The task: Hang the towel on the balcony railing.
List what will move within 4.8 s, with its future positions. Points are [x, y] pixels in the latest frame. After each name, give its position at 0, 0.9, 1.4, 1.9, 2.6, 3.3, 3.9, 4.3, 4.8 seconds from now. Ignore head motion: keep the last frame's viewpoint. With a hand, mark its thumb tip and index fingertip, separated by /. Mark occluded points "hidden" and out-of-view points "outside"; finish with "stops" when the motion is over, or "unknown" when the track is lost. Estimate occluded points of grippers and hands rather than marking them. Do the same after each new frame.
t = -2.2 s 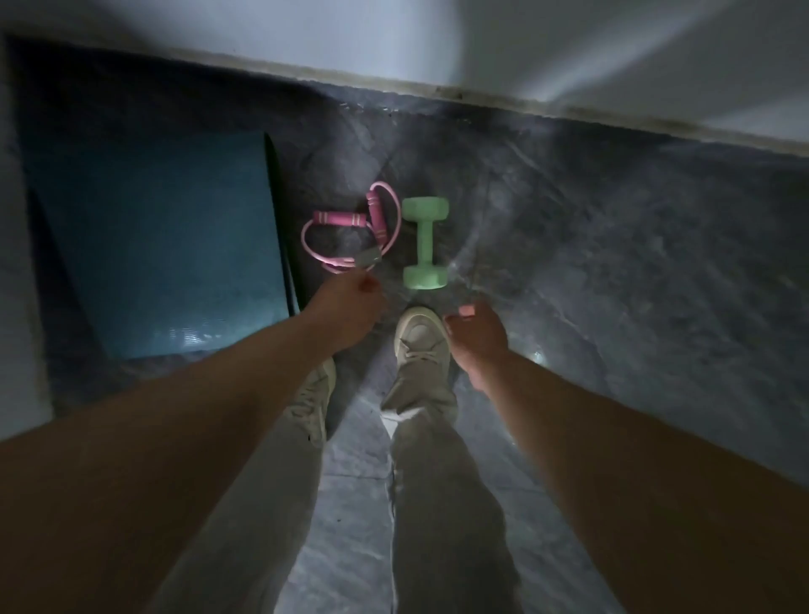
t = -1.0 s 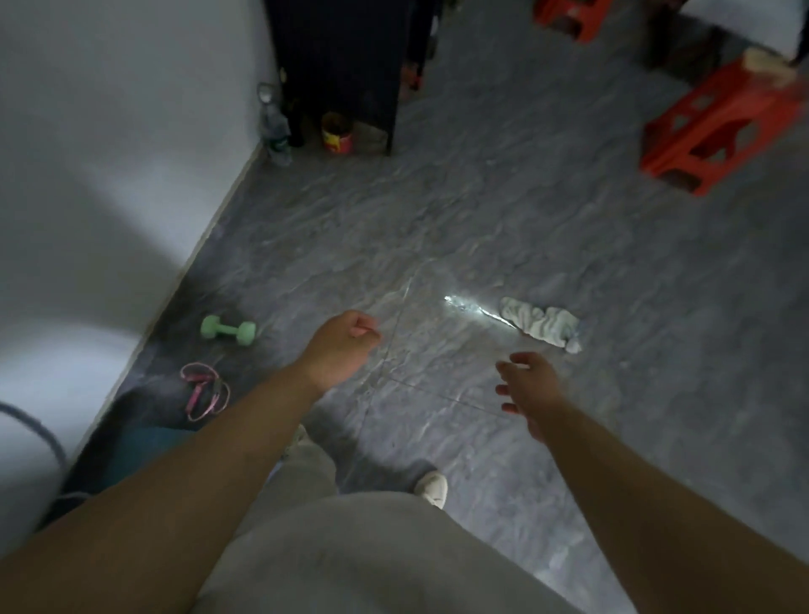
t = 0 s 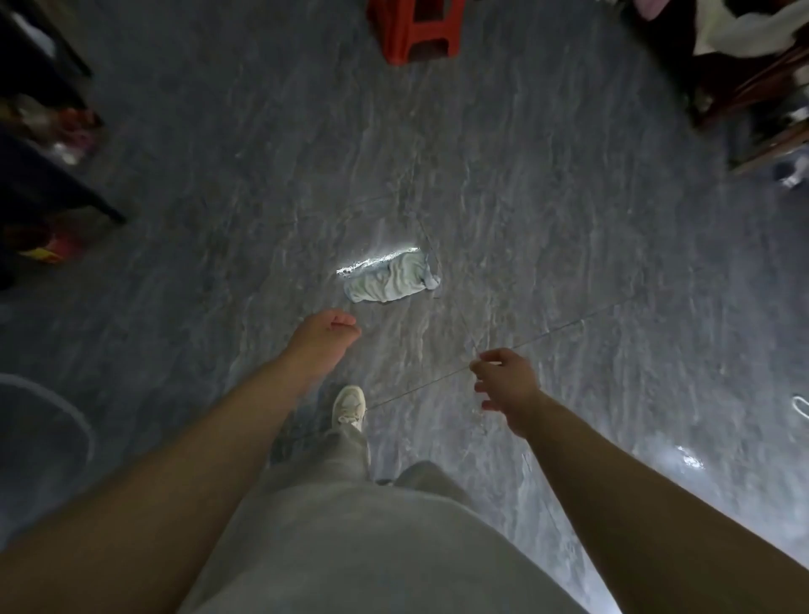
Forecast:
pale cartoon-print towel: [392, 277] [392, 277] [392, 277] [393, 275] [462, 199] [681, 158] outside outside outside
left hand: [363, 333]/[358, 325] [401, 218]/[405, 217] [386, 267]/[385, 274] [380, 274]/[377, 280] [445, 196]/[452, 191] [799, 122]/[807, 117] outside outside outside
right hand: [472, 363]/[479, 359] [452, 242]/[450, 243] [426, 279]/[426, 278] [419, 277]/[420, 278] [473, 191]/[470, 192] [805, 130]/outside outside outside outside

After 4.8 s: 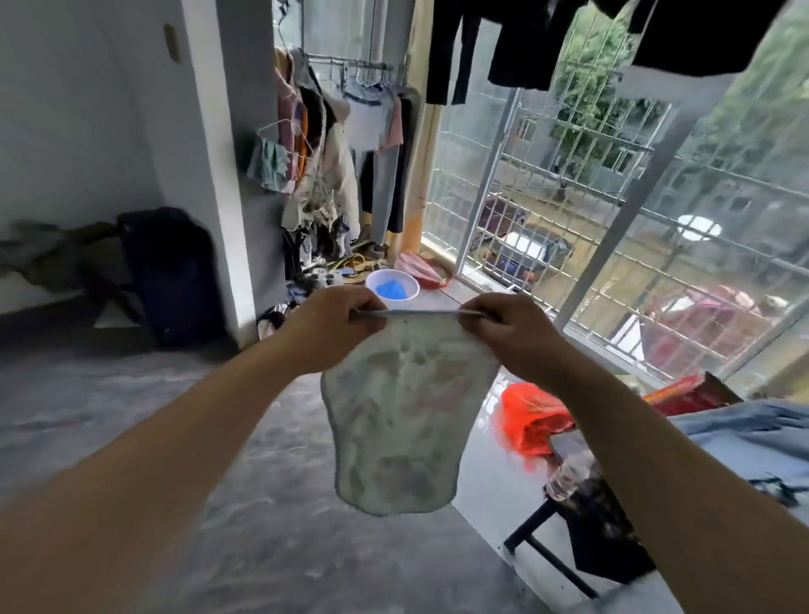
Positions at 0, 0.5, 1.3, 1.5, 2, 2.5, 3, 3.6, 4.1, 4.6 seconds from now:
pale cartoon-print towel: [404, 408] [481, 241] [465, 148] [478, 147] [518, 133] [526, 122] [553, 123] [573, 113] [571, 108] [584, 111]
left hand: [381, 320]/[381, 320] [437, 225]/[442, 219] [462, 143]/[457, 142] [478, 138]/[472, 139] [514, 144]/[512, 138] [545, 118]/[551, 108] [567, 122]/[566, 119] [585, 107]/[583, 103] [585, 98]/[582, 96] [591, 97]/[588, 96]
right hand: [463, 316]/[457, 322] [503, 221]/[501, 226] [504, 144]/[502, 148] [517, 142]/[516, 148] [543, 133]/[541, 131] [546, 114]/[547, 120] [565, 118]/[571, 122] [582, 111]/[584, 117] [587, 111]/[588, 113] [608, 107]/[608, 109]

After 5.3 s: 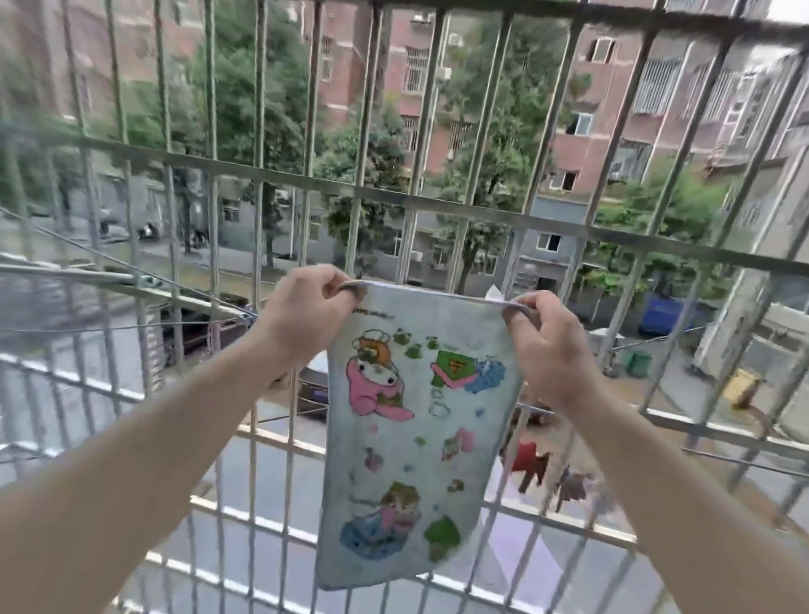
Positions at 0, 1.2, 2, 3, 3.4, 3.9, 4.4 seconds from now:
pale cartoon-print towel: [411, 430] [406, 360] [410, 422] [416, 415] [407, 421] [415, 409] [406, 422]
left hand: [366, 284]/[356, 300] [388, 268]/[371, 290] [382, 352]/[375, 345] [381, 374]/[382, 369] [382, 377]/[381, 374] [365, 354]/[371, 358] [362, 376]/[360, 375]
right hand: [510, 304]/[505, 313] [490, 299]/[488, 300] [467, 380]/[476, 384] [476, 381]/[472, 384] [464, 405]/[465, 404] [474, 386]/[473, 392] [479, 412]/[481, 414]

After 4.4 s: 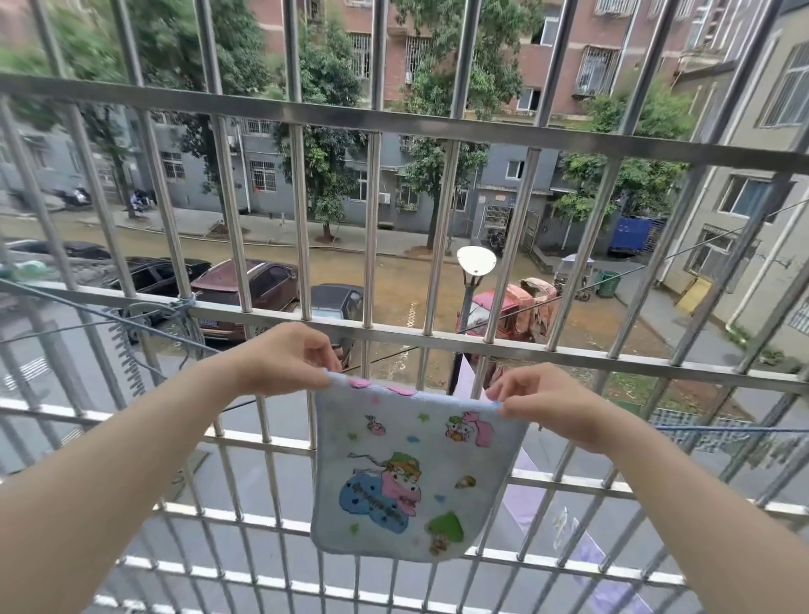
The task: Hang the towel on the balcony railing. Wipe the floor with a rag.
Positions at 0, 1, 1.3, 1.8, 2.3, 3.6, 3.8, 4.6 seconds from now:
pale cartoon-print towel: [411, 466] [405, 470] [409, 483] [362, 515] [362, 515] hidden hidden hidden
left hand: [337, 385]/[335, 383] [356, 365]/[352, 372] [354, 394]/[342, 398] [340, 388]/[347, 348] [195, 608]/[189, 538] unknown
right hand: [501, 413]/[506, 416] [490, 389]/[491, 400] [485, 416]/[489, 425] [411, 386]/[414, 345] [242, 592]/[234, 507] unknown

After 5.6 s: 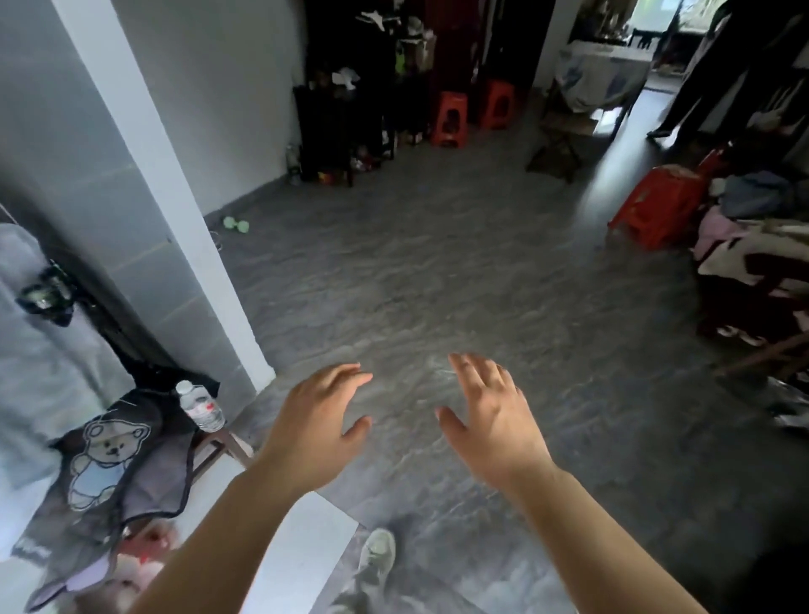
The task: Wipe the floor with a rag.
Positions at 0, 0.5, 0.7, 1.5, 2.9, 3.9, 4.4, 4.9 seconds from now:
left hand: [366, 418]/[366, 377] [482, 292]/[484, 272] [560, 290]/[564, 275] [768, 266]/[784, 253] outside outside outside outside
right hand: [441, 408]/[457, 357] [549, 319]/[571, 297] [626, 322]/[652, 307] outside outside outside outside outside

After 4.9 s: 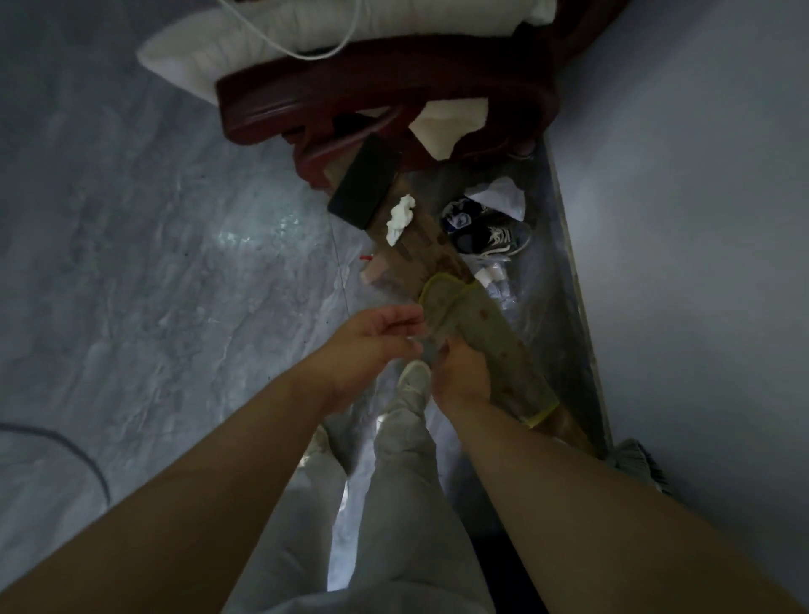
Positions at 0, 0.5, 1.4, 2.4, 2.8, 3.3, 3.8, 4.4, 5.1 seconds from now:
olive-brown rag with yellow trim: [487, 344] [487, 344] [484, 347] outside outside outside outside outside outside
left hand: [414, 352]/[424, 316] [388, 368]/[386, 331] [428, 319]/[420, 316] outside outside outside outside outside outside
right hand: [441, 352]/[443, 349] [434, 361]/[483, 326] [439, 371]/[490, 334] outside outside outside outside outside outside

